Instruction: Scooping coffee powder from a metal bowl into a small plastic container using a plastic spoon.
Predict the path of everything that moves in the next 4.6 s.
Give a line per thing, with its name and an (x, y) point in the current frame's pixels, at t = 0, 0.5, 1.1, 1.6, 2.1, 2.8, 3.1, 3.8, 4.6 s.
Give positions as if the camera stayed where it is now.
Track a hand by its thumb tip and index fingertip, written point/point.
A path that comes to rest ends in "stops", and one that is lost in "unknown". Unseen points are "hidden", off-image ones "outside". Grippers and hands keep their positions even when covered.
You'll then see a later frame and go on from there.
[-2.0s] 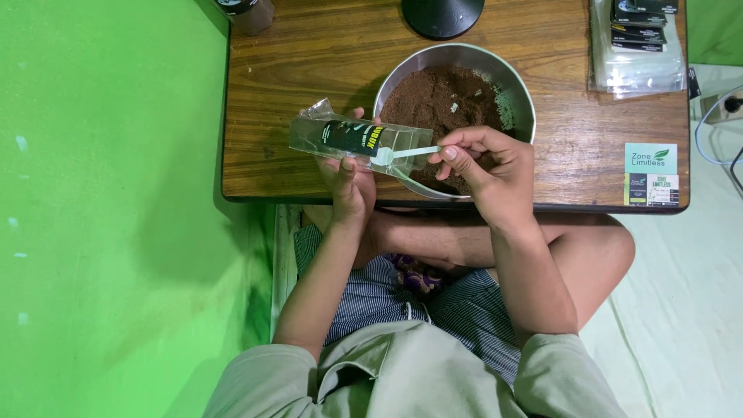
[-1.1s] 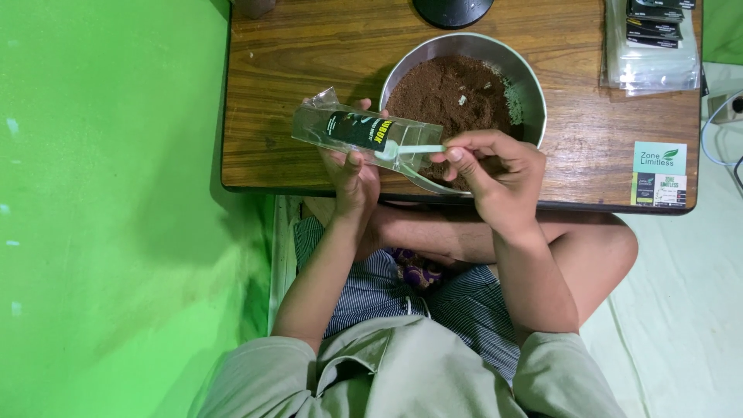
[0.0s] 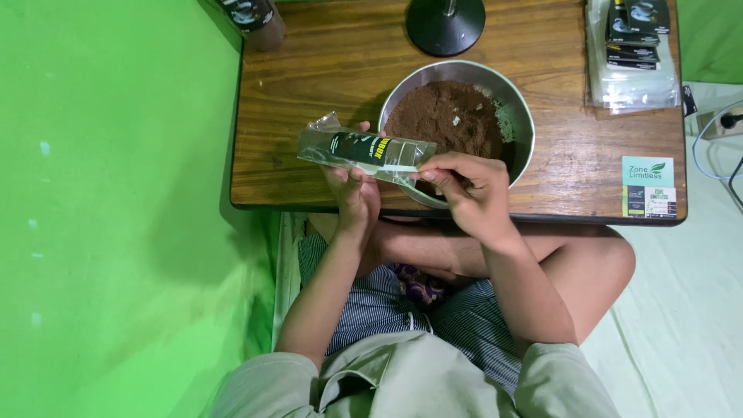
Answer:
clear plastic pouch with black label: (365, 151) (362, 151) (356, 145) (355, 139) (353, 141) (353, 142) (352, 140) (351, 147) (452, 157)
small white plastic spoon: (391, 168) (397, 167) (474, 133) (464, 140) (504, 131) (447, 143) (473, 149) (430, 171) hidden
left hand: (360, 172)/(322, 126) (351, 166)/(324, 130) (350, 158)/(325, 136) (345, 154)/(337, 127) (344, 156)/(338, 128) (342, 148)/(328, 130) (330, 146)/(337, 134) (305, 159)/(324, 133) (430, 203)/(425, 141)
right hand: (419, 169)/(416, 174) (432, 169)/(427, 170) (510, 134)/(511, 134) (488, 143)/(476, 133) (540, 133)/(551, 124) (503, 160)/(477, 160) (523, 147)/(498, 153) (432, 176)/(424, 159) (482, 162)/(484, 166)

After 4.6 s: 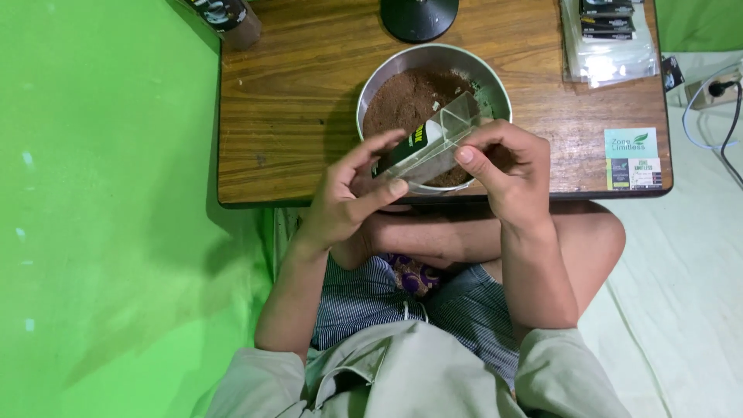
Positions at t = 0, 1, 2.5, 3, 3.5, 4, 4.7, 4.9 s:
clear plastic pouch with black label: (425, 144) (424, 183) (417, 129) (408, 113) (424, 128) (405, 151) (397, 149) (400, 159)
left hand: (405, 192)/(397, 130) (420, 183)/(416, 165) (411, 145)/(397, 153) (399, 147)/(386, 145) (413, 155)/(397, 147) (422, 178)/(408, 128) (407, 208)/(389, 147) (416, 214)/(383, 150)
right hand: (456, 147)/(458, 151) (449, 186)/(446, 188) (425, 144)/(439, 156) (403, 182)/(425, 164) (422, 161)/(461, 125) (402, 176)/(411, 140) (408, 168)/(408, 174) (412, 175)/(414, 184)

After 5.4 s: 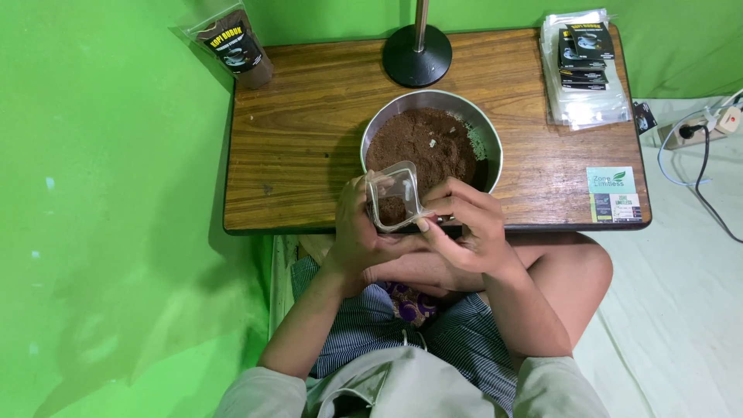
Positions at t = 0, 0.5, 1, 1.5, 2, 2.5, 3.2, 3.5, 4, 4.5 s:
clear plastic pouch with black label: (392, 197) (351, 165) (324, 140) (339, 145) (349, 153) (358, 156) stops
small white plastic spoon: (406, 189) (406, 189) (406, 189) (406, 189) (406, 186) (426, 149) (416, 162) (427, 154) (402, 164) (427, 155)
left hand: (436, 238)/(383, 177) (359, 177)/(334, 136) (342, 149)/(323, 109) (361, 174)/(344, 112) (367, 181)/(353, 122) (382, 190)/(359, 128) stops
right hand: (419, 217)/(421, 220) (441, 188)/(438, 191) (464, 192)/(462, 184) (443, 168)/(444, 155) (406, 180)/(407, 187) (440, 139)/(435, 127) (440, 155)/(435, 153) (451, 152)/(447, 150) (432, 166)/(427, 163) (464, 161)/(451, 158)

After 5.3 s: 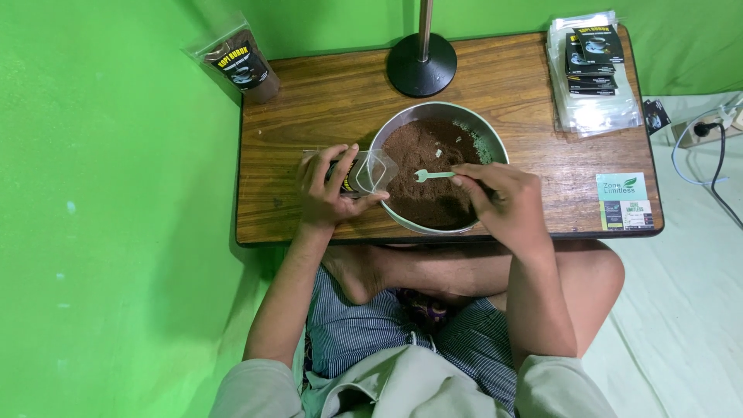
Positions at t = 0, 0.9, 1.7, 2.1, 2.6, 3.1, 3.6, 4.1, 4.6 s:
small white plastic spoon: (435, 175) (452, 162) (401, 172) (441, 163) (418, 180) (438, 172) (459, 156) (416, 174) (404, 176)
right hand: (462, 179)/(453, 175) (483, 166)/(487, 158) (440, 182)/(427, 180) (479, 171)/(470, 165) (434, 182)/(433, 179) (457, 178)/(455, 177) (486, 155)/(490, 152) (446, 179)/(443, 178) (456, 193)/(437, 196)

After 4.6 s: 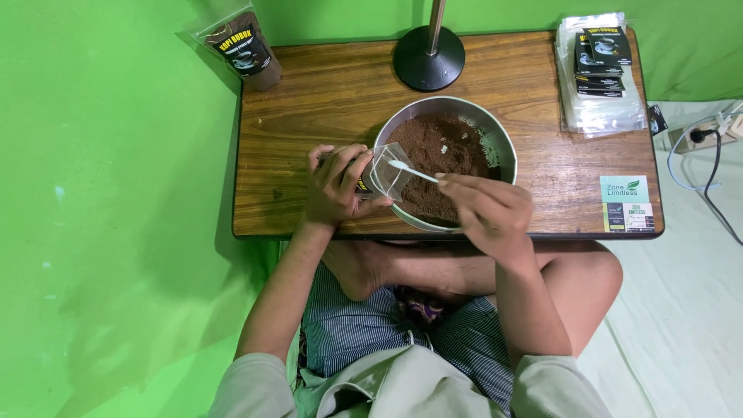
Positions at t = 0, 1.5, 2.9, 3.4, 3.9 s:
small white plastic spoon: (413, 172) (456, 164) (421, 176) (455, 170) (465, 161)
right hand: (465, 191)/(446, 193) (479, 169)/(485, 162) (470, 195)/(450, 195) (474, 172)/(469, 168) (488, 159)/(495, 151)

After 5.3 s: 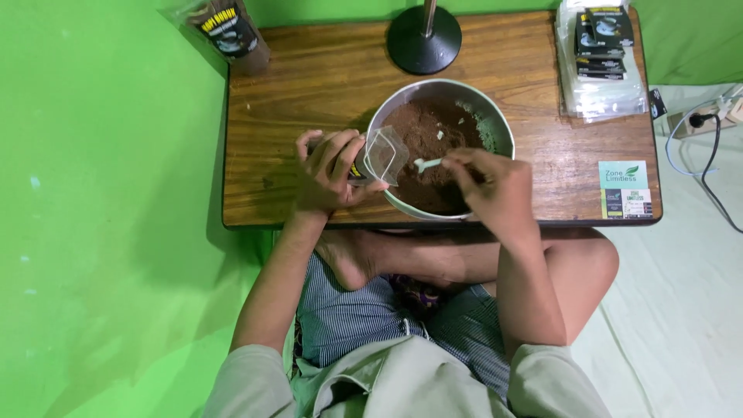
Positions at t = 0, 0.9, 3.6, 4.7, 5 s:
clear plastic pouch with black label: (373, 157) (376, 160) hidden (380, 171) (382, 173)
small white plastic spoon: (431, 164) (404, 165) hidden (431, 167) (436, 166)
right hand: (450, 166)/(449, 166) (437, 177)/(428, 180) unknown

